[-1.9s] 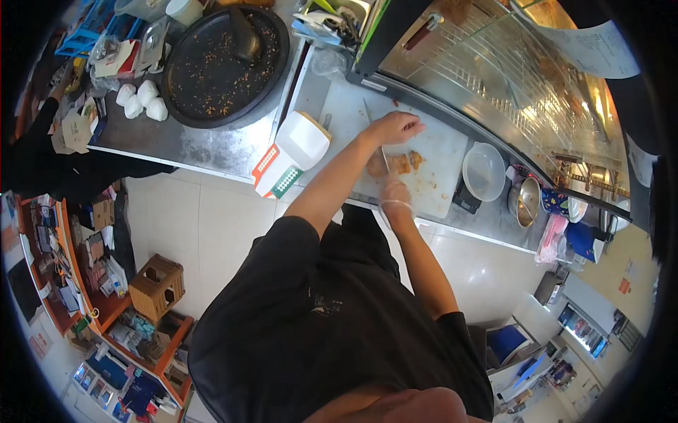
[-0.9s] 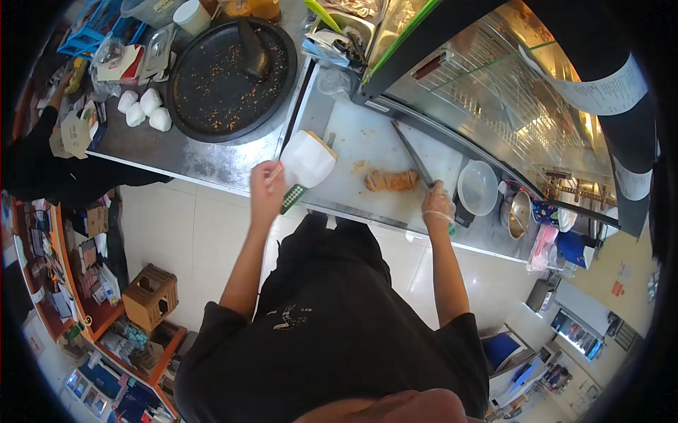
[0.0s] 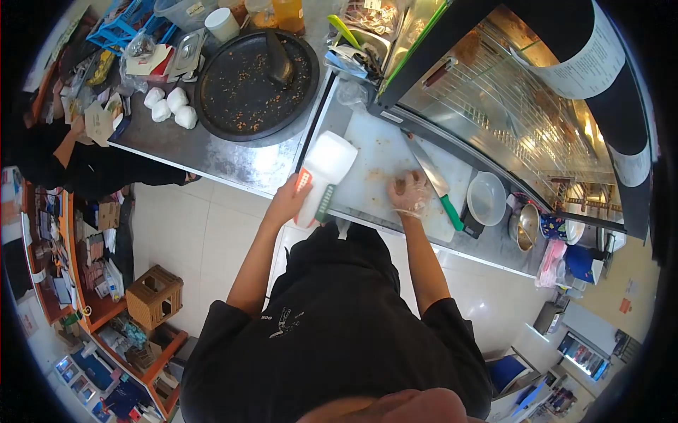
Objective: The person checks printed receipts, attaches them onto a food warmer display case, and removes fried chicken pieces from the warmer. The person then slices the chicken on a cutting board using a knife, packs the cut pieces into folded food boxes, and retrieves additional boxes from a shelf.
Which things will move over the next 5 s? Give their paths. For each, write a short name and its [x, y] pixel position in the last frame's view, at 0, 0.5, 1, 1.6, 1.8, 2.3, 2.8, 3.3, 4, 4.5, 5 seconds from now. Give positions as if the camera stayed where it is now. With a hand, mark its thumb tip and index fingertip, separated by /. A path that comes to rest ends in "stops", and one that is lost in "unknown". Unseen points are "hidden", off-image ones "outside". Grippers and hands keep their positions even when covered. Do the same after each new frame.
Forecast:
sliced fried chicken: [404, 185] [405, 180] [363, 182] [371, 177] [378, 177] hidden hidden hidden hidden hidden hidden
white, orange and green food box: [323, 178] [349, 195] [357, 204] [376, 192] [384, 190] [389, 186] [364, 184] [159, 162] [130, 116] stops
left hand: [311, 186]/[306, 183] [337, 201]/[334, 194] [346, 207]/[339, 191] [364, 214]/[368, 194] [372, 216]/[374, 195] [375, 197]/[359, 197] [350, 196]/[340, 183] [161, 177]/[163, 175] [152, 144]/[145, 147] [238, 201]/[241, 202] [296, 221]/[296, 216]
right hand: [393, 182]/[408, 172] [395, 178]/[400, 171] [381, 201]/[375, 189] [386, 214]/[394, 203] [386, 215]/[401, 206] [386, 203]/[406, 175] [365, 203]/[372, 163] [297, 177]/[304, 139] [428, 160]/[433, 153] [559, 176]/[573, 184] [578, 197]/[577, 206]

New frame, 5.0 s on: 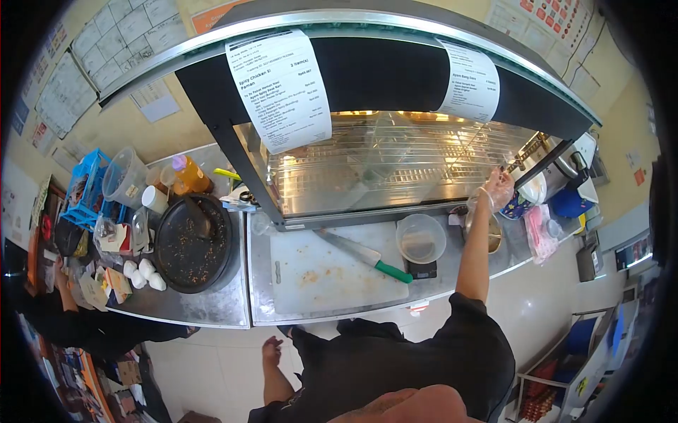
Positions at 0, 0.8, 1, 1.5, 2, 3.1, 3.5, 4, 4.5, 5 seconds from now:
warmer sliding glass door: [339, 169] [339, 169] [339, 169] [339, 169] [364, 169] [441, 207] hidden hidden hidden hidden
small metal spoon: hidden [488, 211] [479, 212] [489, 235] [489, 235] [489, 235] hidden hidden hidden hidden
left hand: [275, 338]/[275, 334] [303, 332]/[308, 335] [304, 271]/[308, 263] [312, 203]/[281, 186] [311, 205]/[286, 185] [421, 302]/[424, 296] [327, 373]/[325, 365] [328, 328]/[323, 324] [325, 295]/[316, 289] [328, 292]/[317, 286]
right hand: [497, 168]/[504, 175] [501, 190]/[501, 191] [482, 200]/[481, 200] [475, 256]/[474, 256] [475, 268]/[475, 270] [411, 316]/[412, 313] [351, 360]/[352, 361] [359, 313]/[360, 312] [345, 290]/[348, 283] [337, 292]/[340, 285]

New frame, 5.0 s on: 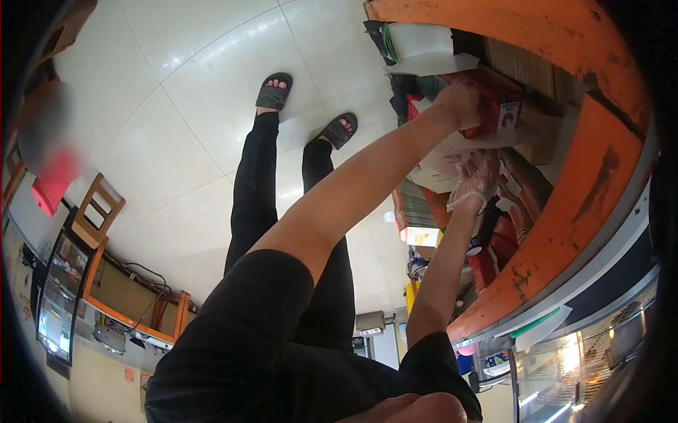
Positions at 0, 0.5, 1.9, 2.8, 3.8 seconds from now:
red folded food box: [485, 105] [487, 106] [494, 96] [496, 95] [366, 218]
left hand: [482, 118]/[488, 91] [490, 119]/[482, 94] [486, 104]/[481, 96] [498, 129]/[489, 105] [312, 250]/[315, 231]
right hand: [491, 150]/[491, 145] [489, 146]/[489, 145] [478, 131]/[495, 118] [490, 136]/[494, 139] [422, 196]/[435, 189]

